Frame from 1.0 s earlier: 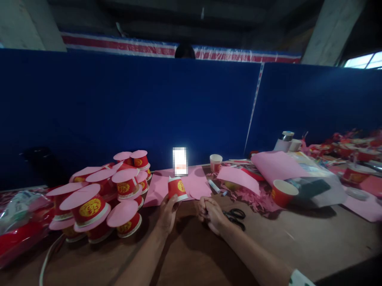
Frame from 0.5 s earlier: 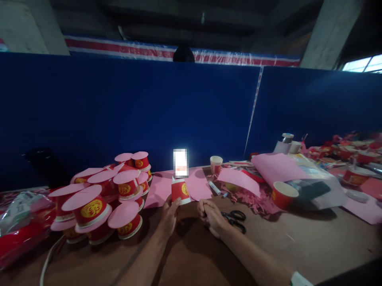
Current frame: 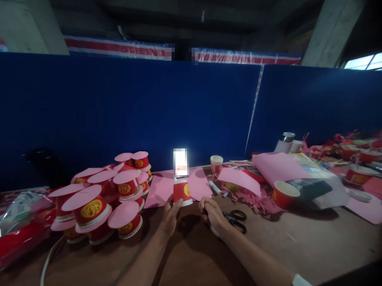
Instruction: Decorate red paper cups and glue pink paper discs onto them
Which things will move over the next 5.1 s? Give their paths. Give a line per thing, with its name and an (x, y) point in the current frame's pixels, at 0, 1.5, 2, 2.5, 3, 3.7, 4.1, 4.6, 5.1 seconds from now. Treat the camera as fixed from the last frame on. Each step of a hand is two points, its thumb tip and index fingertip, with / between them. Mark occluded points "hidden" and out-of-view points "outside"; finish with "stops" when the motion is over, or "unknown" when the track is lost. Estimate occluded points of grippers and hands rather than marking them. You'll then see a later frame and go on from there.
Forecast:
red paper cup with gold emblem: (182, 193) (192, 203) (187, 195) (185, 193) (186, 194) (185, 195) (185, 195) stops
white marker pen: hidden (210, 191) (206, 196) (204, 198) (201, 197) (201, 199) (204, 197) (205, 199) (209, 199)
left hand: (183, 199)/(183, 190) (186, 207)/(195, 201) (184, 202)/(188, 194) (180, 197)/(185, 190) (179, 195)/(187, 192) (181, 196)/(188, 193) (181, 196)/(187, 191) (181, 196)/(186, 195) (180, 194)/(183, 194)
right hand: (203, 208)/(203, 209) (207, 192)/(205, 195) (205, 194)/(205, 197) (203, 196)/(199, 196) (204, 199)/(198, 194) (200, 202)/(198, 194) (202, 198)/(200, 191) (202, 198)/(201, 192) (207, 197)/(203, 196)

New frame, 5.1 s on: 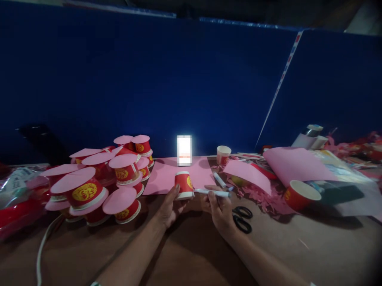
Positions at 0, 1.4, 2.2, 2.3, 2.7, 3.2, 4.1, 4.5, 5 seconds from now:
red paper cup with gold emblem: (183, 185) (186, 185) (192, 190) (191, 189) (191, 189) (193, 190) stops
white marker pen: (213, 193) (213, 197) (211, 194) (212, 195) (214, 206) (213, 204) (212, 205) (211, 204) (214, 203)
left hand: (181, 185)/(185, 185) (182, 186)/(188, 183) (186, 188)/(192, 181) (185, 187)/(192, 181) (183, 184)/(192, 184) (186, 185)/(194, 189) (189, 186)/(194, 190) (189, 187)/(195, 186) (190, 189)/(194, 184)
right hand: (211, 192)/(206, 189) (206, 195)/(202, 187) (203, 195)/(203, 183) (205, 194)/(205, 183) (205, 204)/(200, 200) stops

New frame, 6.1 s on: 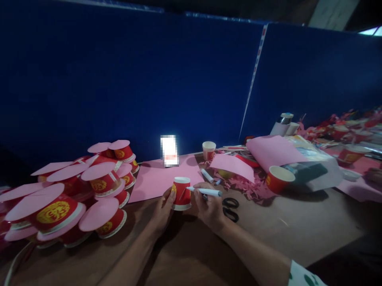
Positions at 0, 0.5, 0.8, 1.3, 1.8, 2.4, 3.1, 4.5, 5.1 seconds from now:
white marker pen: (205, 191) (208, 188) (207, 189) (207, 189) (206, 189) (206, 190) (206, 189) (199, 199) (200, 199)
right hand: (197, 191)/(193, 191) (201, 188)/(196, 188) (199, 189)/(195, 188) (199, 189)/(195, 188) (199, 189)/(195, 188) (198, 189)/(194, 187) (200, 188)/(195, 188) (192, 198)/(188, 196) (192, 197)/(189, 195)

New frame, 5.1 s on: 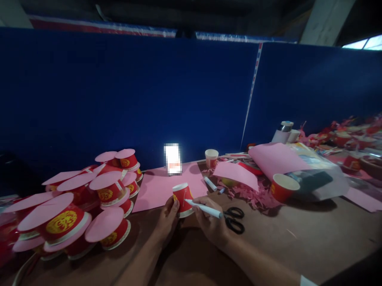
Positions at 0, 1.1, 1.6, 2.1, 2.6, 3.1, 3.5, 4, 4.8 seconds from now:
white marker pen: (205, 209) (206, 205) (208, 202) (209, 202) (209, 201) (210, 202) (208, 207) (205, 207) (204, 207)
right hand: (197, 206)/(193, 205) (199, 203)/(195, 203) (200, 201)/(197, 200) (201, 200)/(198, 201) (201, 200)/(198, 200) (201, 201)/(199, 202) (199, 204)/(196, 203) stops

